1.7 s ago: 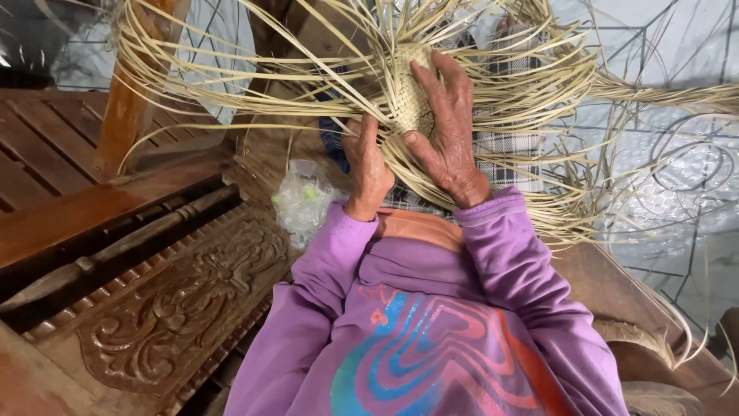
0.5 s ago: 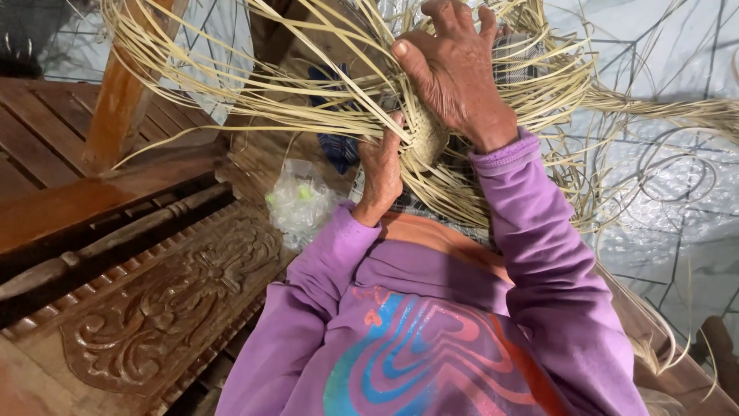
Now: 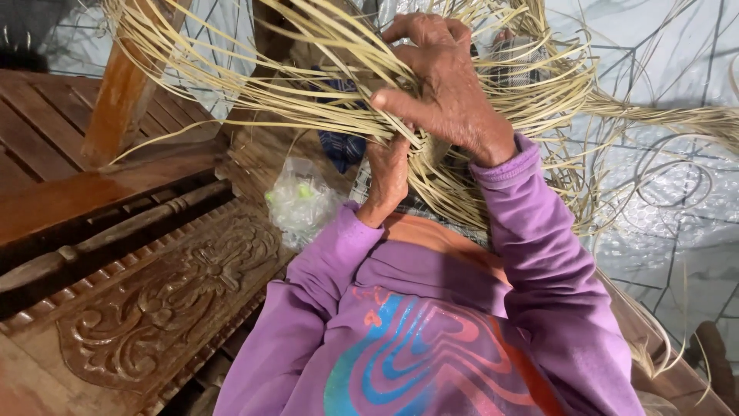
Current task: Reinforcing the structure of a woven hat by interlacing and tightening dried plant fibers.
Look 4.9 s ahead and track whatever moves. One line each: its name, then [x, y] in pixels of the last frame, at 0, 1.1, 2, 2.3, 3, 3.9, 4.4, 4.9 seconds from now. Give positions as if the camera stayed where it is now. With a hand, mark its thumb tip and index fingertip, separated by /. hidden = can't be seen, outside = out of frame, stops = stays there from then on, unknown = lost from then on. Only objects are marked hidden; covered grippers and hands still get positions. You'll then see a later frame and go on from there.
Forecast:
partly woven straw hat with loose fibers: [425, 129] [423, 110] [418, 114] [418, 116] [428, 103] [417, 88] [391, 76] [416, 68]
left hand: [411, 127]/[408, 128] [385, 140]/[388, 106] [421, 142]/[396, 94] [365, 116]/[345, 90] [177, 42]/[189, 27] [177, 111]/[145, 110] [286, 130]/[262, 131] [372, 176]/[374, 131]
right hand: [375, 102]/[381, 80] outside [382, 158]/[437, 78] [381, 176]/[432, 87] [390, 166]/[442, 87] [379, 135]/[443, 64] [376, 136]/[420, 68] [396, 129]/[442, 62]

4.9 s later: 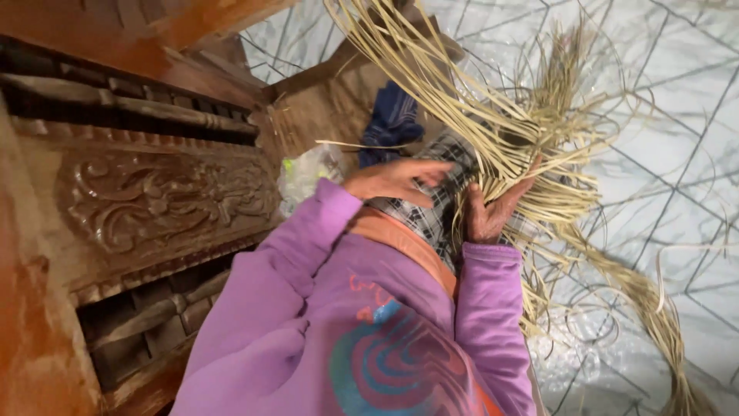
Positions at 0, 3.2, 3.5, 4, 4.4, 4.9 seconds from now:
partly woven straw hat with loose fibers: [520, 150] [528, 162] [519, 154] [527, 171] [529, 172] [522, 166]
left hand: [431, 199]/[447, 166] outside [481, 147]/[481, 136] [490, 179]/[482, 171] [522, 181]/[509, 185] [514, 164]/[498, 170]
right hand: [469, 178]/[539, 160] [479, 180]/[539, 168] [469, 173]/[537, 163] [474, 177]/[544, 173] [477, 186]/[548, 177] [459, 197]/[535, 178]

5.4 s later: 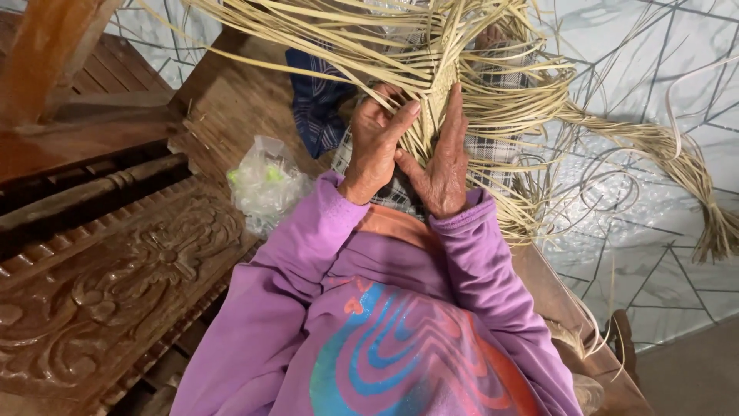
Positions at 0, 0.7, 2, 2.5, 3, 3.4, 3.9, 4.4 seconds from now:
partly woven straw hat with loose fibers: [434, 95] [436, 87] [426, 82] [410, 79] [430, 95] [427, 98] [435, 101] [439, 104]
left hand: [420, 107]/[411, 99] [415, 112]/[403, 100] [399, 93]/[394, 102] [363, 67]/[371, 77] [389, 89]/[387, 94] [389, 90]/[384, 97] [395, 102]/[389, 110] [399, 102]/[395, 106]
right hand: [390, 146]/[460, 85] [388, 143]/[457, 84] [402, 167]/[458, 110] [566, 274]/[593, 249] [441, 149]/[472, 104] [440, 149]/[462, 111] [444, 151]/[465, 117] [443, 154]/[463, 122]

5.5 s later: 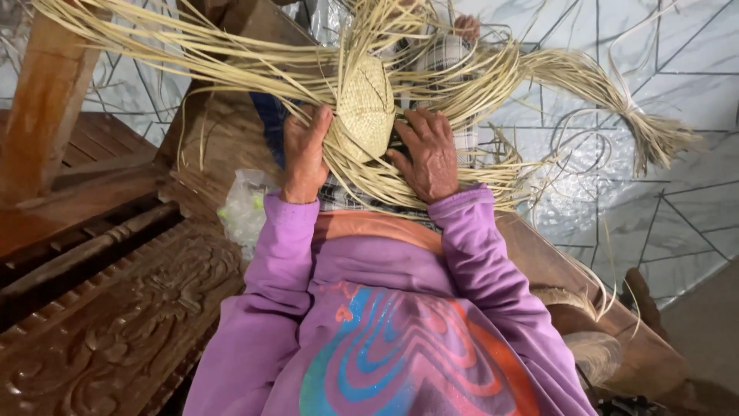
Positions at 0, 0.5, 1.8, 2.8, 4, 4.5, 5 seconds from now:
partly woven straw hat with loose fibers: [364, 106] [363, 111] [361, 110] [357, 117] [327, 149] [334, 129] [349, 118]
left hand: [327, 111]/[325, 124] [322, 112]/[324, 121] [324, 113]/[322, 133] [325, 141]/[328, 147] [302, 161]/[318, 169] [318, 132]/[321, 135] [325, 123]/[323, 133]
right hand: [383, 151]/[394, 125] [386, 146]/[395, 124] [384, 143]/[391, 121] outside/[354, 6] outside outside [552, 118]/[539, 151]

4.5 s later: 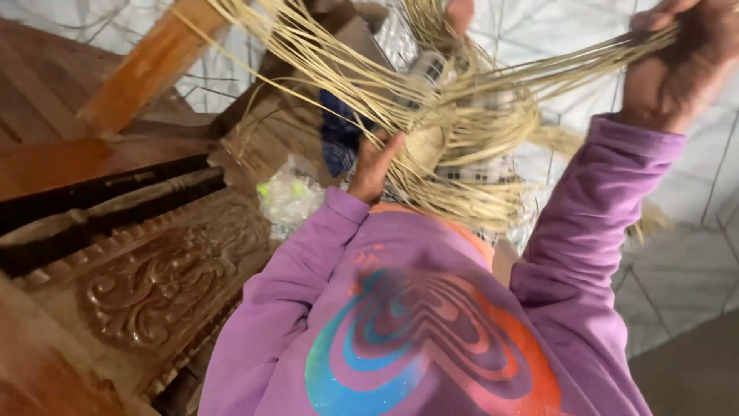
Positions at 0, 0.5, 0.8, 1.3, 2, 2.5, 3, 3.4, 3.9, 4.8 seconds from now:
partly woven straw hat with loose fibers: [423, 141] [433, 135] [438, 133] [436, 146] [439, 145] [441, 139] [424, 142] [428, 139] [434, 131] [448, 133]
left hand: [402, 140]/[400, 143] [411, 134]/[403, 142] [416, 137]/[408, 149] [421, 148]/[414, 153] [415, 143]/[410, 151] [413, 138]/[409, 143] [398, 141]/[398, 145] [403, 134]/[401, 143] [409, 128]/[403, 141] [449, 128]/[445, 130]
right hand: [713, 12]/outside [582, 176]/[564, 201] [581, 73]/[563, 72] [461, 30]/[484, 22] [503, 49]/[506, 41] unknown

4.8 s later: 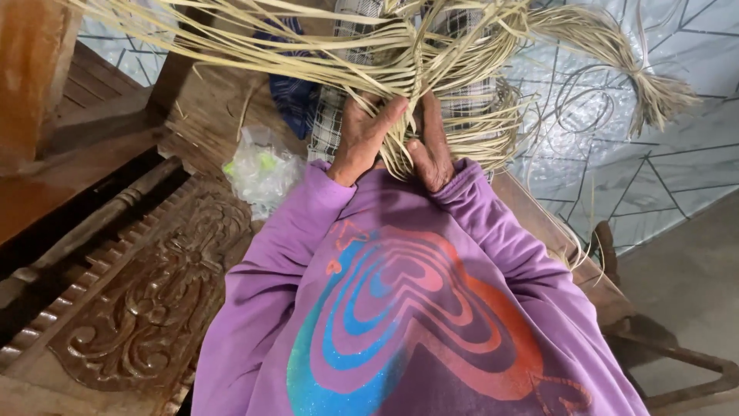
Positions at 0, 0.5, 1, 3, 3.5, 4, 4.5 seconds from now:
partly woven straw hat with loose fibers: [411, 98] [410, 88] [405, 88] [412, 92] [415, 88] [403, 76] [389, 80]
left hand: [406, 100]/[404, 99] [410, 95]/[408, 98] [381, 115]/[382, 105] unknown
right hand: [406, 143]/[422, 86] [372, 159]/[424, 84] [378, 152]/[423, 82] [389, 149]/[435, 81] [389, 143]/[436, 75] [409, 154]/[441, 89] [496, 202]/[522, 148]

